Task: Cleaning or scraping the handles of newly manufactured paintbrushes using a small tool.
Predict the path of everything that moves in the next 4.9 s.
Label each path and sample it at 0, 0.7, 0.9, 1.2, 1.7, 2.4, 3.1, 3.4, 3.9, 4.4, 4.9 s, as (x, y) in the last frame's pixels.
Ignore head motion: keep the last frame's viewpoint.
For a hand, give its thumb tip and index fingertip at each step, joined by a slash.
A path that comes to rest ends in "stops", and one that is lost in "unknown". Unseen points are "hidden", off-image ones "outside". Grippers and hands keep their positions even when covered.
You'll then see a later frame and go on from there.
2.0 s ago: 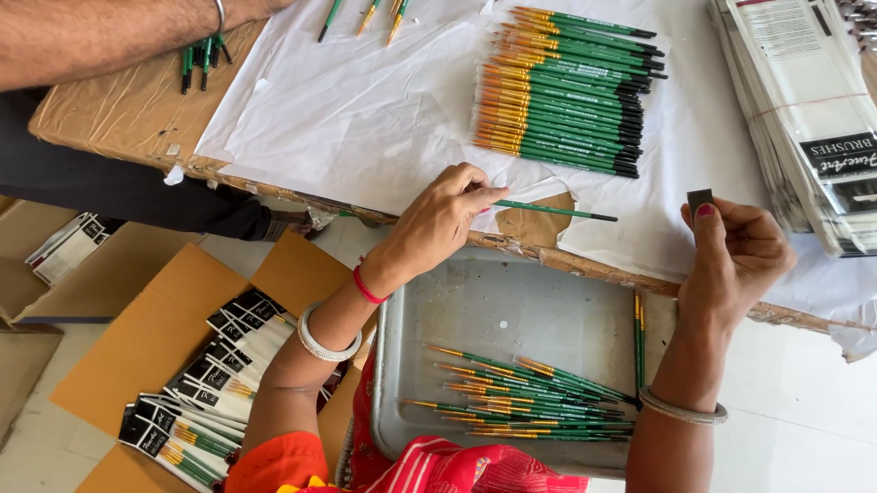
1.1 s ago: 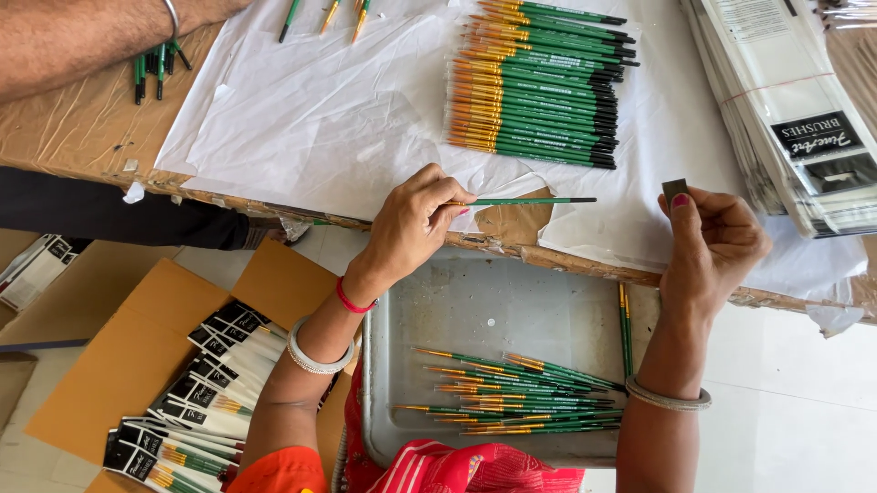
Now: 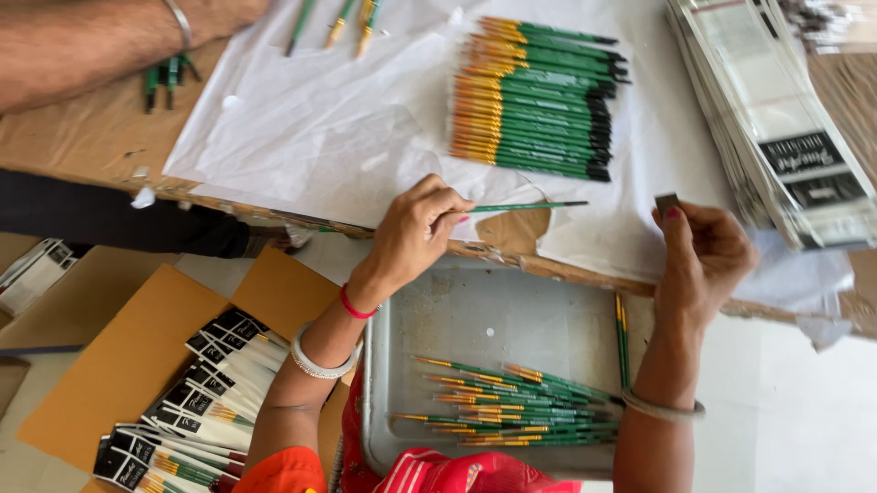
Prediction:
small metal scraper blade: (667, 205) (673, 201) (667, 203) (665, 206) (664, 202) (683, 204) (548, 301) (530, 307) (532, 308) (530, 309) (542, 297)
green paintbrush: (513, 207) outside (381, 4) stops
green paintbrush: (529, 167) (529, 167) (529, 167) (529, 167) (543, 163) (569, 189) (512, 284) stops
left hand: (462, 210)/(467, 205) (367, 21)/(373, 1) (462, 85)/(478, 87) (479, 161)/(487, 155) (479, 162)/(483, 160) (491, 200)/(489, 196) (487, 314)/(483, 309) (486, 318)/(479, 315) stops
right hand: (675, 211)/(677, 207) (679, 212)/(681, 205) (676, 209)/(679, 202) (673, 210)/(675, 203) (672, 207)/(674, 199) (688, 210)/(689, 207) (541, 292)/(541, 289) (523, 298)/(524, 298) (526, 299)/(526, 301) (524, 302)/(525, 302) (538, 289)/(538, 291)

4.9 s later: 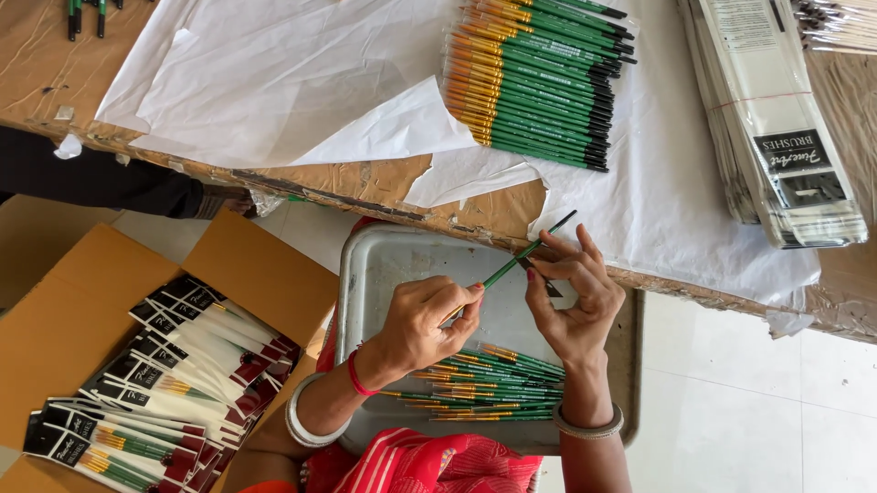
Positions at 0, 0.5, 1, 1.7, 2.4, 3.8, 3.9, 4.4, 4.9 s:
small metal scraper blade: (540, 278) (552, 261) (580, 250) (695, 188) (665, 208) (659, 209) (659, 208) (698, 216) (659, 212)
green paintbrush: (513, 263) (510, 264) (508, 269) (521, 297) (483, 263) hidden hidden hidden hidden
green paintbrush: (530, 153) (530, 153) (530, 153) (530, 153) (530, 153) (538, 160) (538, 163) (639, 229) (514, 259)
left hand: (479, 298)/(473, 295) (477, 300)/(469, 295) (473, 304)/(466, 298) (449, 319)/(463, 304) (430, 296)/(447, 292) (488, 150)/(491, 152) (489, 146)/(489, 151) (547, 263)/(545, 236) (472, 278)/(473, 273)
right hand: (536, 270)/(536, 273) (549, 252)/(551, 253) (583, 254)/(586, 257) (700, 192)/(705, 190) (672, 214)/(674, 211) (668, 214)/(670, 208) (667, 214)/(670, 208) (705, 219)/(707, 223) (668, 216)/(668, 214)

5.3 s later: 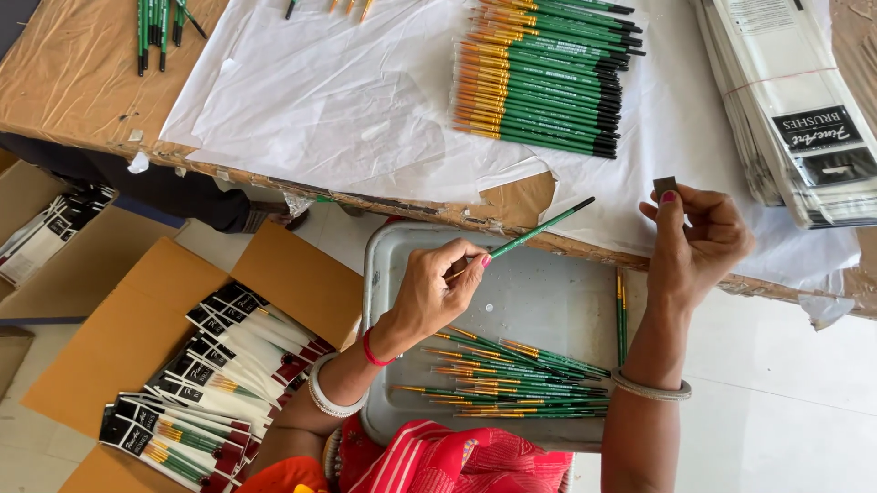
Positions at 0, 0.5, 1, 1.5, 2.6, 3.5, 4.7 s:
small metal scraper blade: (665, 188) (673, 184) (673, 174) (670, 182) (670, 193) (546, 268) (541, 274)
green paintbrush: (521, 240) (471, 154) (351, 23) stops
green paintbrush: (536, 142) (536, 142) (536, 142) (546, 138) (535, 247) (523, 244) (516, 245)
left hand: (486, 260)/(483, 262) (430, 197)/(429, 186) (429, 28)/(429, 23) (476, 138)/(483, 136) (484, 284)/(490, 275) (484, 293)/(492, 276) (483, 295)/(488, 283)
right hand: (674, 191)/(673, 190) (680, 188)/(682, 184) (682, 181)/(682, 175) (680, 185)/(679, 183) (679, 197)/(679, 197) (545, 263)/(545, 263) (535, 266)/(534, 274)

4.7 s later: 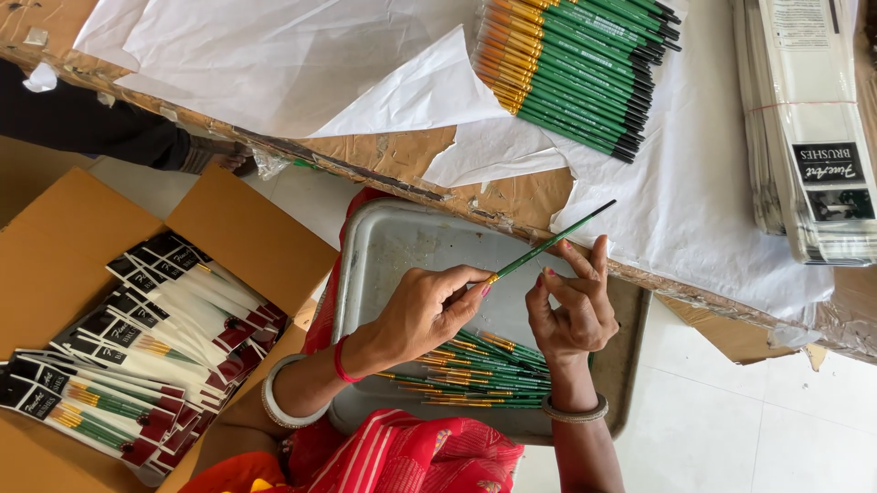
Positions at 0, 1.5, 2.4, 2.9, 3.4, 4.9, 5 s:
small metal scraper blade: (548, 279) (528, 285) (522, 286) (506, 297) (664, 254) (549, 262) (552, 259)
green paintbrush: (536, 251) (535, 254) (533, 255) (613, 288) (524, 253) stops
left hand: (483, 294)/(489, 281) (481, 296)/(484, 289) (479, 295)/(481, 289) (508, 340)/(501, 337) (472, 290)/(476, 290) stops
right hand: (542, 269)/(542, 279) (534, 276)/(534, 287) (529, 280)/(530, 291) (534, 298)/(537, 311) (676, 262)/(678, 267) (548, 260)/(553, 269) (553, 258)/(556, 268)

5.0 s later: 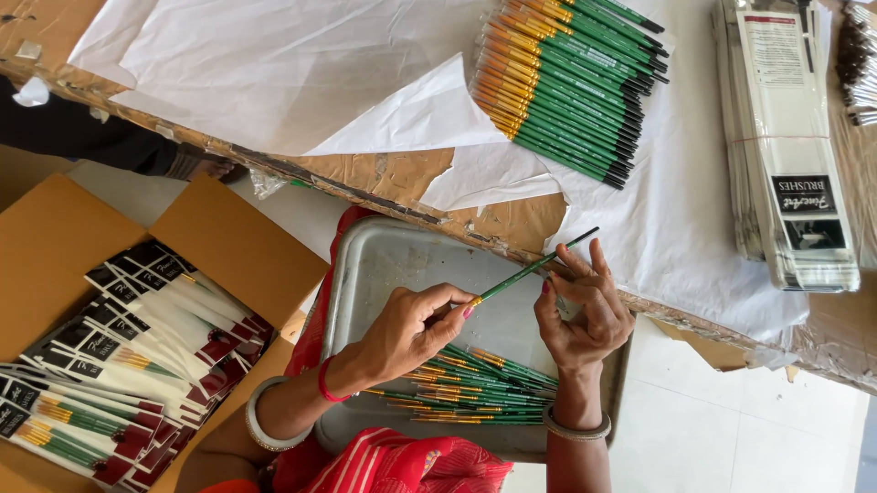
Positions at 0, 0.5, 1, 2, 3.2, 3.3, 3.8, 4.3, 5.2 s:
small metal scraper blade: (548, 279) (542, 285) (544, 282) (546, 286) (545, 282) (541, 282) (532, 287) stops

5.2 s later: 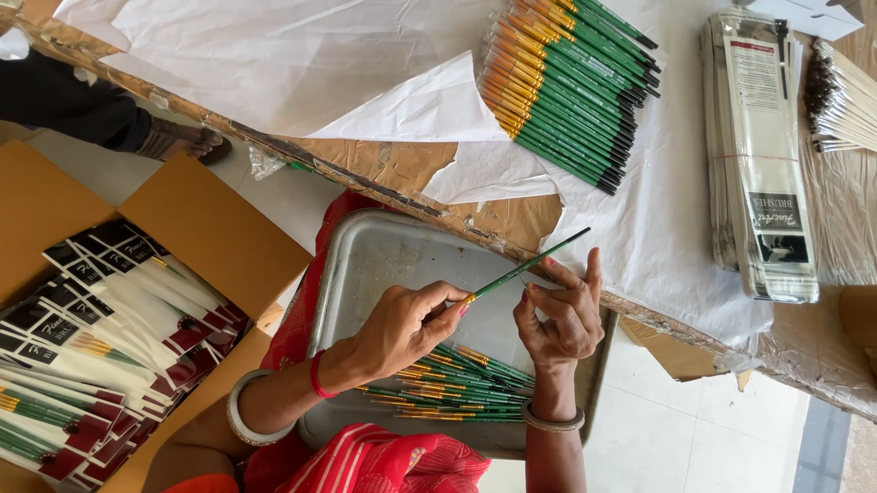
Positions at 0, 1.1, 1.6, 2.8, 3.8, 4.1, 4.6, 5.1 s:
small metal scraper blade: (529, 289) (517, 302) (673, 223) (671, 234) (541, 284) (540, 281) (543, 278) (672, 213)
green paintbrush: (514, 273) (526, 335) (512, 291) (512, 284) (508, 287) (504, 287) (503, 290) (525, 341)
left hand: (462, 311)/(461, 302) (497, 354)/(490, 344) (457, 319)/(456, 311) (456, 313)/(454, 316) (460, 331)/(462, 318) (457, 332)/(456, 318) (457, 335)/(457, 319) (465, 365)/(482, 349)
right hand: (533, 282)/(536, 296) (547, 299)/(550, 302) (679, 223)/(681, 228) (675, 237)/(678, 240) (538, 282)/(542, 284) (541, 278)/(544, 280) (539, 279)/(541, 282) (676, 215)/(677, 226)

